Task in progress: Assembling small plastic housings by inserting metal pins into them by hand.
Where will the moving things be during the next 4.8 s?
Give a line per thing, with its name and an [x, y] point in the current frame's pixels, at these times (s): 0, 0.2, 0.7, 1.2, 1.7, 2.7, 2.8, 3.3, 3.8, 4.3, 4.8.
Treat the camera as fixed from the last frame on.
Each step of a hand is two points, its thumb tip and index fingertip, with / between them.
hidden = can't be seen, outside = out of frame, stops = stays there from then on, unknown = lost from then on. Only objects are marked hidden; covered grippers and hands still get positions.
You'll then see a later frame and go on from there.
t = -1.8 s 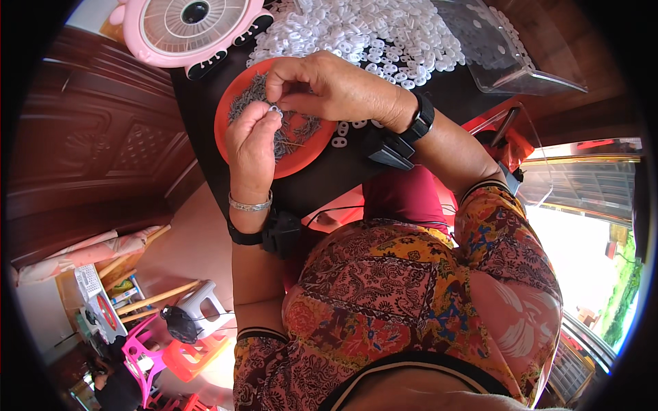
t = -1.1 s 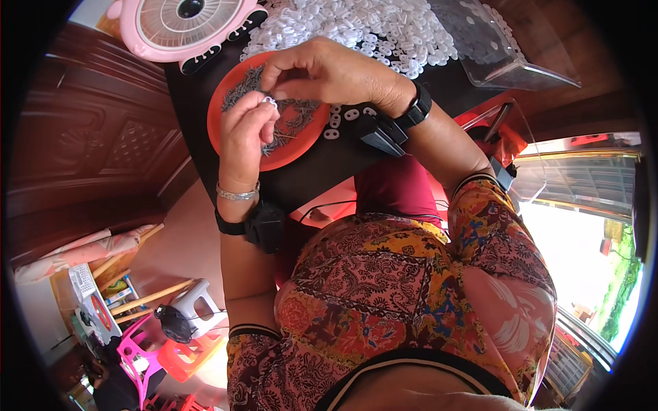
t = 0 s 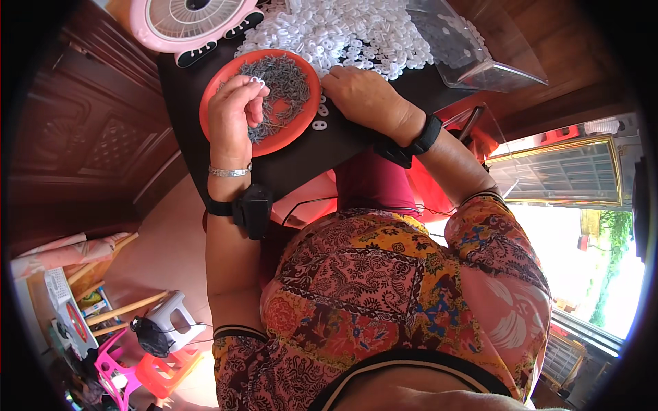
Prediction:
white plastic housing half with metal pin: [257, 81] [258, 81] [257, 78] hidden hidden hidden hidden hidden [220, 77] [128, 111] [150, 152]
left hand: [253, 83]/[262, 91] [255, 81]/[266, 90] [252, 78]/[264, 85] [234, 69]/[247, 78] [243, 62]/[254, 73] [253, 66]/[258, 82] [257, 66]/[263, 82] [251, 68]/[258, 85] [217, 78]/[228, 78] [127, 115]/[140, 111] [149, 153]/[159, 151]
right hand: [333, 92]/[333, 86] [327, 81]/[328, 78] [327, 75]/[324, 70] [343, 155]/[340, 152] [334, 136]/[329, 131] [341, 142]/[335, 138] [344, 145]/[337, 141] [342, 149]/[336, 143] [346, 157]/[340, 152] [415, 177]/[417, 173] [415, 162]/[416, 158]

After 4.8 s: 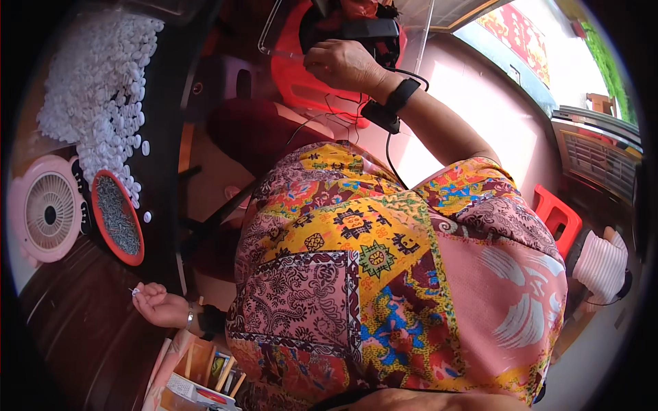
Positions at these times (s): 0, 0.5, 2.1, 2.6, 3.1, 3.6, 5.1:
white plastic housing half with metal pin: [135, 293] [146, 284] [162, 266] [155, 251] [151, 243] [147, 220] hidden
left hand: [135, 295]/[138, 285] [147, 287]/[147, 275] [162, 268]/[161, 259] [156, 253]/[156, 244] [150, 244]/[152, 237] [149, 223]/[151, 221] [199, 147]/[206, 146]
right hand: [313, 68]/[312, 63] [317, 66]/[316, 61] [321, 58]/[321, 52] [314, 57]/[315, 53] [281, 56]/[280, 51] [234, 169]/[222, 164] [238, 135]/[249, 109]

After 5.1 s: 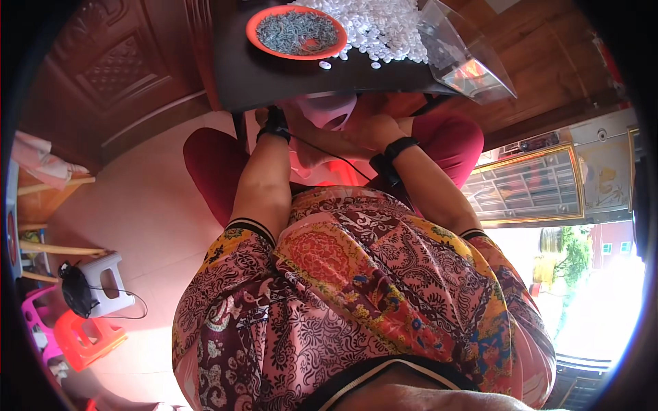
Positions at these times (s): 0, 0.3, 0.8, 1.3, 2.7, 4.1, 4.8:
white plastic housing half with metal pin: hidden hidden hidden [330, 55] outside outside outside
white two-hole plastic housing half: hidden hidden [303, 138] [335, 81] outside outside outside
left hand: [284, 99]/[287, 105] [272, 105]/[276, 111] [303, 119]/[306, 128] [325, 55]/[335, 71] outside outside outside
right hand: [344, 134]/[363, 133] [343, 134]/[361, 132] [345, 138]/[350, 132] [372, 103]/[373, 95] outside outside outside

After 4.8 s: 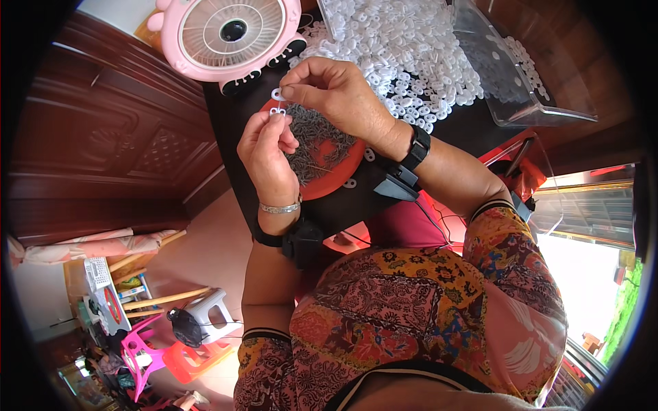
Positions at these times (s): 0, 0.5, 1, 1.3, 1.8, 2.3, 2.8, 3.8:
white two-hole plastic housing half: [279, 95] [275, 102] [276, 105] [279, 105] [284, 112] [287, 112] [287, 114] [283, 109]
left hand: [277, 114]/[287, 120] [271, 112]/[284, 114] [273, 110]/[287, 105] [272, 112]/[286, 105] [269, 110]/[285, 105] [269, 112]/[287, 113] [268, 113]/[287, 111] [267, 108]/[281, 106]
right hand: [287, 94]/[284, 90] [284, 110]/[281, 100] [289, 124]/[280, 103] [289, 125]/[281, 102] [287, 128]/[278, 102] [287, 128]/[281, 110] [287, 127]/[280, 111] [283, 126]/[279, 105]

